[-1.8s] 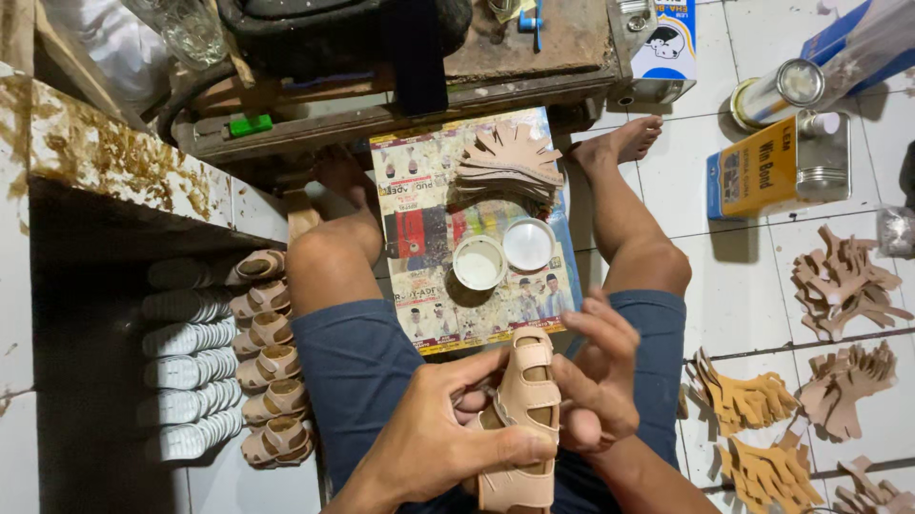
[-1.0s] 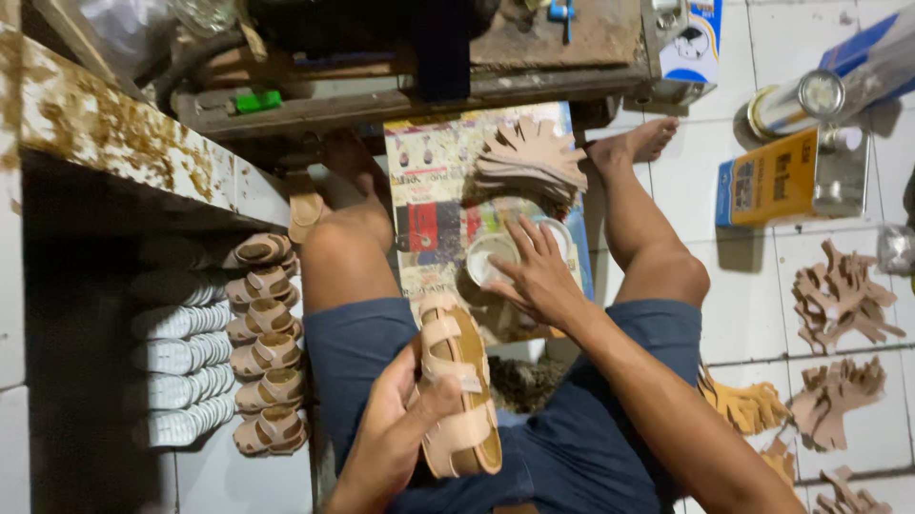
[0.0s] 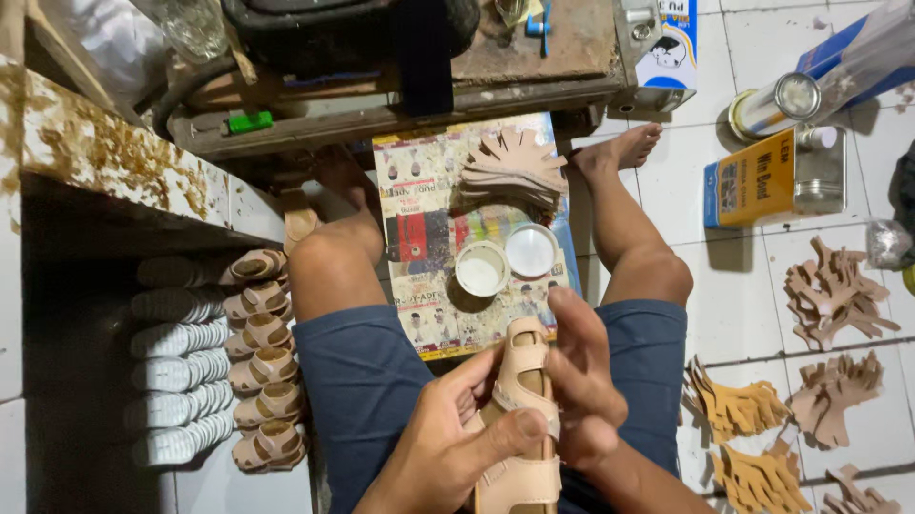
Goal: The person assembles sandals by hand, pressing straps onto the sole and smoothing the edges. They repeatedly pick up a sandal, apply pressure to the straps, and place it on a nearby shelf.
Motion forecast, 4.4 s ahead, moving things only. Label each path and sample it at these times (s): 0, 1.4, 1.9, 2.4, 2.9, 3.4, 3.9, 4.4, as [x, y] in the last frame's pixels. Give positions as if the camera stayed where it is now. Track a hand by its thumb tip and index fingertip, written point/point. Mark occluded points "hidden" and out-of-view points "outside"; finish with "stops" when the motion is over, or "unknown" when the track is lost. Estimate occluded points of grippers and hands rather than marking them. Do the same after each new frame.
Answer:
beige strapped sandal: [520, 420] [515, 375] [521, 377] [533, 394] [538, 394] [534, 392] [529, 396] [531, 408]
left hand: [538, 422]/[539, 345] [510, 336]/[528, 321] [512, 336]/[533, 331] [518, 338]/[555, 361] [533, 377]/[542, 332] [540, 373]/[529, 317] [530, 371]/[533, 323] [536, 388]/[539, 338]
right hand: [590, 417]/[549, 349] [602, 506]/[554, 408] [609, 487]/[547, 396] [617, 505]/[550, 419] [628, 497]/[554, 411] outside/[570, 421] [631, 488]/[557, 401] [624, 484]/[556, 400]

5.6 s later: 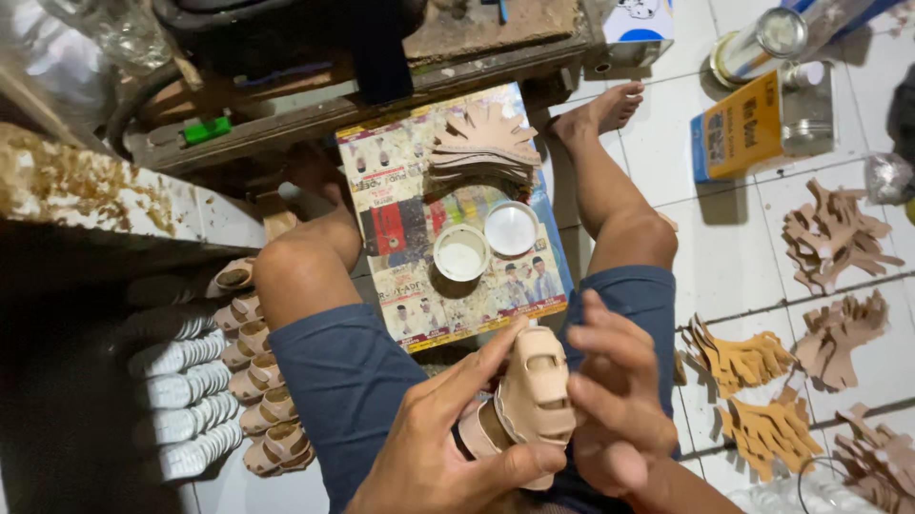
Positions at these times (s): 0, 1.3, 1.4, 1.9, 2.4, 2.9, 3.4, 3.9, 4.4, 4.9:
beige strapped sandal: [526, 405] [534, 404] [535, 411] [372, 367] [428, 356] [463, 357] [454, 357] [461, 370] [497, 419] [504, 414]
left hand: [553, 463]/[519, 319] [507, 422]/[534, 381] [506, 424]/[535, 394] [281, 353]/[387, 308] [356, 317]/[448, 304] [414, 307]/[476, 319] [393, 313]/[456, 314] [400, 328]/[457, 332] [496, 420]/[496, 342] [524, 465]/[485, 337]
right hand: [645, 471]/[571, 380] [693, 460]/[580, 398] [675, 447]/[568, 388] [468, 299]/[470, 261] [565, 296]/[520, 312] [502, 471]/[471, 362] [503, 499]/[467, 393] [550, 468]/[499, 393] [562, 429]/[513, 345] [606, 439]/[549, 374]

